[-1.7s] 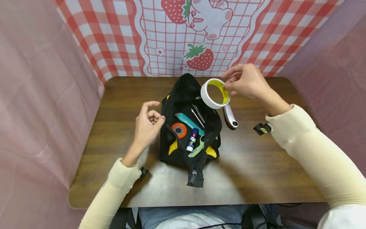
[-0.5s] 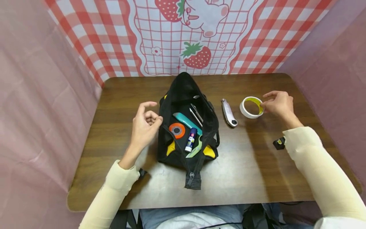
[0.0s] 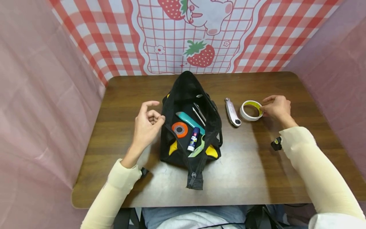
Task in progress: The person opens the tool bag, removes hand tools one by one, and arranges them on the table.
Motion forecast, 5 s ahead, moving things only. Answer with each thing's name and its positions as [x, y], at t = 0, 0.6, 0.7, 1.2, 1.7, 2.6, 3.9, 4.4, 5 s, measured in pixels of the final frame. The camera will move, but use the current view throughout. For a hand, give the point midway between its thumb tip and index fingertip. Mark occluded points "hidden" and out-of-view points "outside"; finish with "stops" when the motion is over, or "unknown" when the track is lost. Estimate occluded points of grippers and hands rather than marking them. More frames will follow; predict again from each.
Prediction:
right hand: [264, 105] [262, 108] [262, 108] [262, 92] [246, 74] [192, 116] [188, 130] [191, 133] [192, 128]

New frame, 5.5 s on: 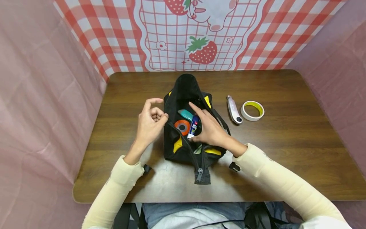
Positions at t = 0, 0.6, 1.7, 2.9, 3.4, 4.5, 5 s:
blue and white glue stick: [193, 127] [194, 119] [236, 99] [274, 108] [273, 110] [270, 109] [270, 110]
left hand: [168, 109] [170, 109] [181, 115] [184, 119] stops
right hand: [193, 121] [196, 116] [245, 97] [278, 106] [275, 108] [270, 109] [270, 108]

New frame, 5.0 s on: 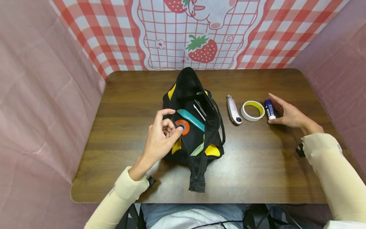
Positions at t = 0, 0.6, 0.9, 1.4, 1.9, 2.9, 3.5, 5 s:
right hand: [271, 108] [271, 108] [279, 96] [243, 91] [199, 100] [195, 113] [195, 116] [195, 125]

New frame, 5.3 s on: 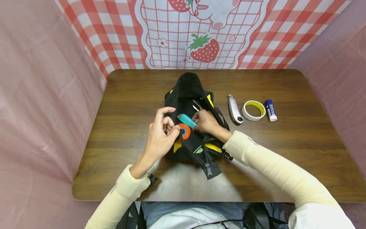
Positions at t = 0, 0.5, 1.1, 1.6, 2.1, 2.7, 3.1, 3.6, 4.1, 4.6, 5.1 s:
teal utility knife: [190, 122] [190, 123] [192, 120] [193, 116] [196, 108] [237, 88] [262, 93] [286, 97] [296, 105] [286, 112] [284, 113]
right hand: [196, 126] [196, 125] [194, 117] [196, 112] [200, 105] [238, 85] unknown

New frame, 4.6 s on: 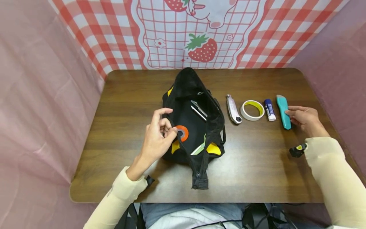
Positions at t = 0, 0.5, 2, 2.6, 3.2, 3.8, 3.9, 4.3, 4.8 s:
right hand: [287, 110] [286, 110] [294, 98] [254, 79] [221, 86] [198, 95] [197, 96] [194, 98] [192, 101]

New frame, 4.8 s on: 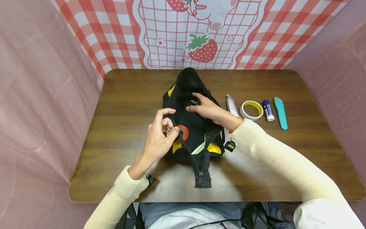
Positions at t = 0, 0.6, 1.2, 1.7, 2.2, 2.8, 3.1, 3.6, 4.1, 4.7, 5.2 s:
black and white utility knife: [194, 104] [196, 108] [197, 112] [197, 116] [195, 115] [194, 115] [193, 117] [193, 117] [195, 115] [195, 115] [196, 117]
right hand: [193, 101] [190, 108] [193, 112] [194, 110] [197, 112] [197, 115] [197, 117] [197, 118] [197, 114] [196, 111] [193, 108]

